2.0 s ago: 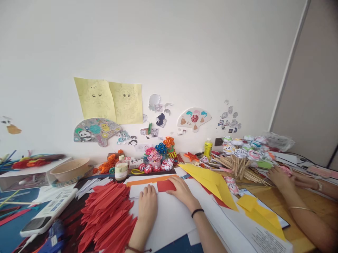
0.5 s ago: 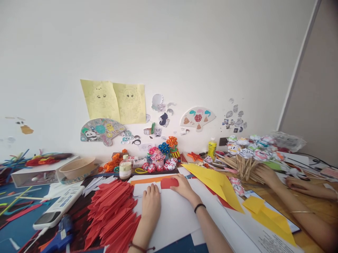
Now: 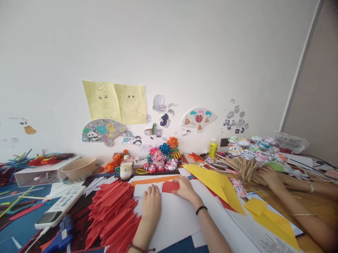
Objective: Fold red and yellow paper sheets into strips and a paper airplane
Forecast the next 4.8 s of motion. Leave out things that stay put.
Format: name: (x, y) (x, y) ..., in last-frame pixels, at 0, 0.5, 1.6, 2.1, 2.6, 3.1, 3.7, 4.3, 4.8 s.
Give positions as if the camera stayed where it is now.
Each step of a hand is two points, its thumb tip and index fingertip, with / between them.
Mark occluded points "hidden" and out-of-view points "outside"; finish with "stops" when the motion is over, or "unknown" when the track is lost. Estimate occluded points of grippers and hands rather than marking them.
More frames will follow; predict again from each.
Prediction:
left hand: (154, 195)/(157, 186) (155, 195)/(157, 187) (155, 195)/(157, 187) (162, 192)/(165, 186) (166, 192)/(168, 186) (166, 191)/(170, 183) (171, 186)/(171, 184) (173, 187)/(174, 188) (175, 203)/(173, 175)
right hand: (173, 192)/(173, 182) (175, 197)/(176, 185) (176, 195)/(173, 182) (177, 188)/(169, 184) (181, 191)/(173, 181) (181, 190)/(175, 183) (180, 181)/(176, 172) (178, 185)/(172, 178) (175, 191)/(169, 189)

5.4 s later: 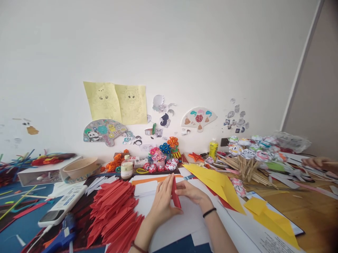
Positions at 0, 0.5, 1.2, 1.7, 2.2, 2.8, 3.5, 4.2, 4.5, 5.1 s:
stack of small red papers: (175, 193) (175, 194) (176, 185) (175, 184) (170, 186) stops
left hand: (180, 209)/(174, 176) (167, 184)/(168, 186) (159, 185)/(161, 185) (156, 193)/(159, 191) (148, 190)/(152, 186) (150, 191)/(153, 193) stops
right hand: (176, 194)/(170, 191) (177, 190)/(172, 194) (183, 181)/(183, 185) (183, 181)/(182, 180) (180, 180)/(178, 174) (172, 189)/(169, 182) (174, 186)/(172, 186) (176, 183)/(173, 186) (175, 185)/(176, 190) (177, 179)/(178, 183)

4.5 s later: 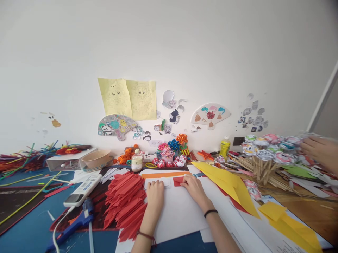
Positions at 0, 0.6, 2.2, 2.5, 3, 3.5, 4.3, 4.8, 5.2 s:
small red paper sheet: hidden (182, 175) (185, 172) (181, 180) (179, 181) (179, 179) (176, 180) (178, 183) (176, 179)
small white paper slip: (166, 183) (165, 182) (164, 177) (162, 173) (166, 182) (166, 182) hidden hidden hidden
left hand: (159, 186)/(162, 187) (158, 185)/(161, 186) (162, 176)/(162, 174) (158, 176)/(160, 172) (161, 182)/(164, 181) (159, 185)/(163, 186) (172, 185)/(175, 182) (171, 180)/(171, 183) (172, 178)/(169, 185)
right hand: (183, 182)/(185, 186) (186, 175)/(187, 179) (190, 169)/(188, 169) (186, 174)/(182, 174) (185, 178)/(182, 183) (184, 179)/(182, 184) (179, 180)/(177, 183) (181, 177)/(183, 180) (182, 175)/(181, 176)

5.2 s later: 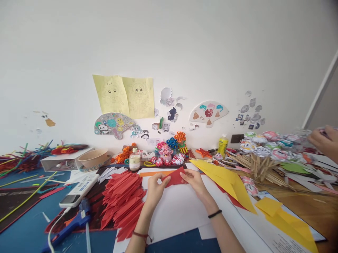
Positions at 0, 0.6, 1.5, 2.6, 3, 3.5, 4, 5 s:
left hand: (170, 177)/(168, 184) (172, 178)/(171, 182) (176, 180)/(176, 186) (175, 177)/(177, 180) (174, 176)/(174, 178) (170, 175)/(169, 181) (173, 175)/(169, 167) (169, 173)/(169, 170)
right hand: (181, 173)/(180, 174) (179, 175)/(179, 175) (183, 173)/(185, 175) (182, 171)/(180, 176) (180, 173)/(181, 176) (176, 176)/(177, 179) (175, 178)/(179, 186) (171, 182)/(169, 177)

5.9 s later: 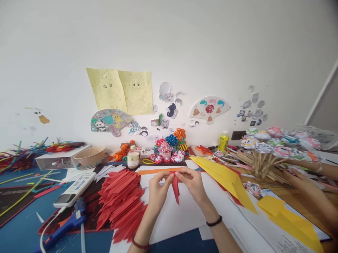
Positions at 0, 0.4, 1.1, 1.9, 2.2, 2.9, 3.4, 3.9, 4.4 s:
small red paper sheet: (175, 187) (174, 187) (173, 189) (176, 191) (176, 190) (175, 186) (177, 182) (176, 182) (178, 180)
left hand: (173, 175)/(174, 177) (172, 174)/(174, 177) (172, 175)/(173, 179) (171, 175)/(172, 180) (172, 175)/(174, 180) (175, 177)/(172, 186) (178, 178)/(177, 186) (176, 178)/(176, 187) (179, 181)/(178, 189)
right hand: (177, 173)/(176, 174) (176, 176)/(176, 174) (176, 174)/(175, 176) (176, 176)/(176, 177) (177, 176)/(176, 175) (179, 173)/(178, 173) (183, 170)/(182, 168) (180, 171)/(179, 170) (180, 172)/(181, 178)

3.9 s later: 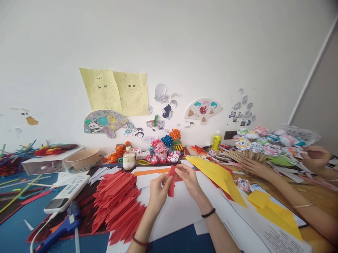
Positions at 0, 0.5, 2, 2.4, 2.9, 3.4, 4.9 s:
small red paper sheet: (172, 181) (174, 178) (171, 188) (171, 188) (172, 187) (172, 185) (167, 181)
left hand: (172, 177)/(172, 186) (175, 179)/(174, 187) (170, 178)/(171, 184) (170, 180)/(170, 185) (170, 182)/(171, 186) (171, 183)/(171, 187) (158, 171)/(158, 174)
right hand: (176, 170)/(175, 170) (175, 171)/(176, 177) (171, 175)/(175, 181) (171, 175)/(176, 181) (173, 174)/(177, 180) (174, 173)/(177, 176) (172, 179)/(173, 183)

